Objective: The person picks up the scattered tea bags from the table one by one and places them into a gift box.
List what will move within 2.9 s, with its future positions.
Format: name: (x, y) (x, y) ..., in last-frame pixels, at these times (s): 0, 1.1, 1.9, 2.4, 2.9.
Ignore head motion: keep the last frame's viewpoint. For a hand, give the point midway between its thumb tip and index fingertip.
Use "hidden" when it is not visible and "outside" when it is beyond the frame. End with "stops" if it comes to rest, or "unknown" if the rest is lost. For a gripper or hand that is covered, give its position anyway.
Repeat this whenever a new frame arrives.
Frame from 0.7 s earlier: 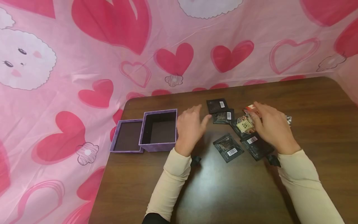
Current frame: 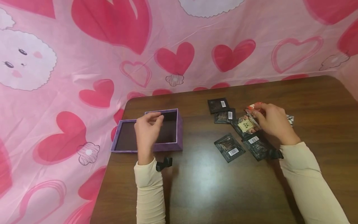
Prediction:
yellow-label tea bag: (246, 126) (245, 126) (245, 126) (244, 120) (228, 112)
left hand: (162, 114) (139, 138) stops
right hand: (256, 110) (253, 112) (254, 114) (255, 109) (243, 104)

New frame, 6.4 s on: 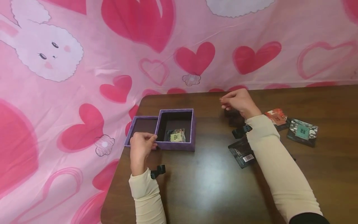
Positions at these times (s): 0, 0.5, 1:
right hand: (221, 99) (233, 96) (243, 99)

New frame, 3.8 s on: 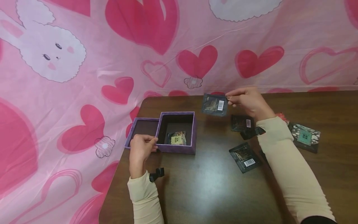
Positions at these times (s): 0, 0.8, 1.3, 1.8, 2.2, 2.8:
black tea bag: (215, 105) (188, 118) (174, 125) (178, 136) stops
right hand: (228, 94) (200, 107) (184, 115) (189, 115) (199, 113) (222, 111)

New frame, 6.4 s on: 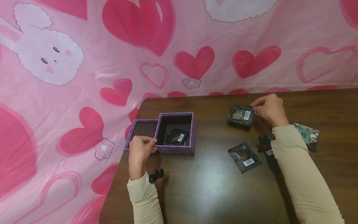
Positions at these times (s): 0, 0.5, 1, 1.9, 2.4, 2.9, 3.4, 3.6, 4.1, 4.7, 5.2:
black tea bag: (241, 114) (232, 111) (217, 112) (182, 122) (176, 124) (179, 134) stops
right hand: (255, 106) (246, 102) (230, 103) (193, 111) (185, 114) (191, 114) (202, 116) (209, 117) (224, 121) (240, 136) (245, 144)

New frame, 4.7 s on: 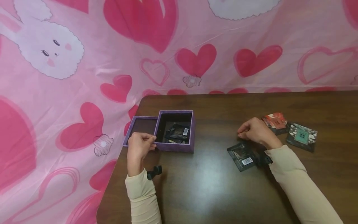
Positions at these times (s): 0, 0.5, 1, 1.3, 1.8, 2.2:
black tea bag: (243, 156) (243, 156) (244, 154) (242, 151) (239, 136) (228, 125)
right hand: (239, 135) (245, 143) (248, 142) (249, 139) (248, 121) (238, 111)

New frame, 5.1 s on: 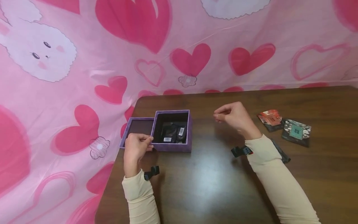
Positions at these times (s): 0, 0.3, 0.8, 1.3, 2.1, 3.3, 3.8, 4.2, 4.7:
black tea bag: (281, 152) (281, 152) (281, 152) (281, 152) (273, 155) (272, 151) (264, 144) (258, 137) (246, 126)
right hand: (215, 115) (223, 118) (238, 126) (249, 132) (266, 141) (275, 143) (276, 136) (272, 130) (263, 122)

